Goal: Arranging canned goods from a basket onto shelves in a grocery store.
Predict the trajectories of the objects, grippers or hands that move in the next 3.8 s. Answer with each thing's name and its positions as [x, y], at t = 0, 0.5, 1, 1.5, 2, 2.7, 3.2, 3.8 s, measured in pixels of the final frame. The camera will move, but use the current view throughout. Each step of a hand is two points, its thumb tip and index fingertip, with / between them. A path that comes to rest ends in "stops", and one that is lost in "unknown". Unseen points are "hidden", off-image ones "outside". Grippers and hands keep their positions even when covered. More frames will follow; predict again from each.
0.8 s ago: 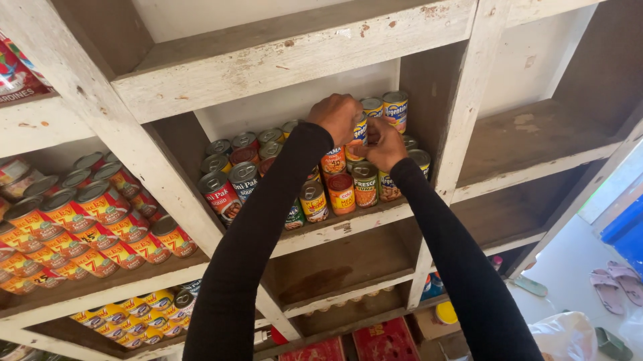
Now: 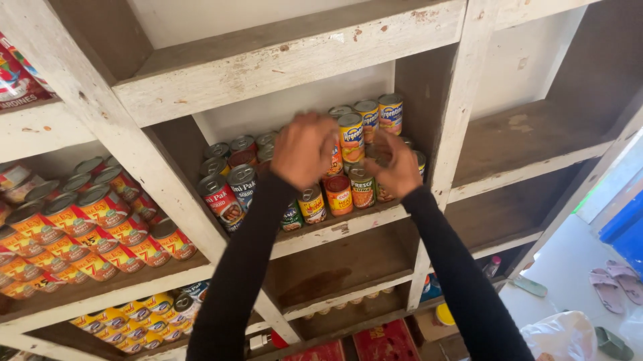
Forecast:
yellow Argentina meat can: [352, 138] [352, 138] [352, 144] [398, 129] [397, 130] [397, 130] [407, 141] [406, 143]
left hand: [331, 139]/[332, 135] [344, 138]/[337, 131] [360, 130]/[348, 115] [408, 117]/[392, 105] [409, 113]/[398, 105] [410, 115]/[395, 107] [417, 129]/[400, 119] [421, 126]/[402, 118]
right hand: [360, 166]/[372, 135] [368, 184]/[378, 159] [403, 260]/[410, 244] [385, 248]/[391, 229] [384, 258]/[390, 242] [381, 262]/[386, 246] [380, 267]/[385, 251] [381, 269]/[385, 253]

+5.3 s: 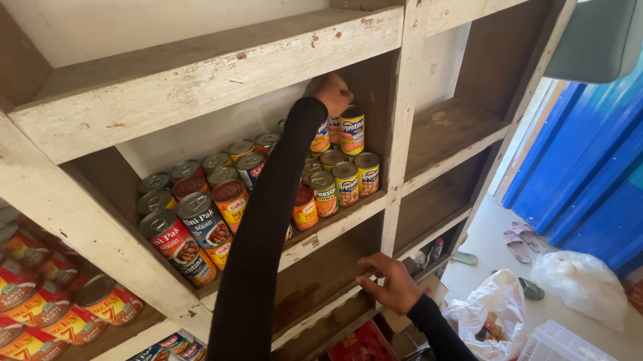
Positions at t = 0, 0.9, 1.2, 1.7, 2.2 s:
left hand: [351, 96]/[342, 100] [360, 312]/[359, 307] [350, 328]/[350, 324] [353, 335]/[352, 329] [356, 336]/[354, 332]
right hand: [361, 279]/[360, 262] [350, 120]/[349, 109] [356, 121]/[357, 116] [361, 119]/[362, 115] [362, 116]/[360, 115]

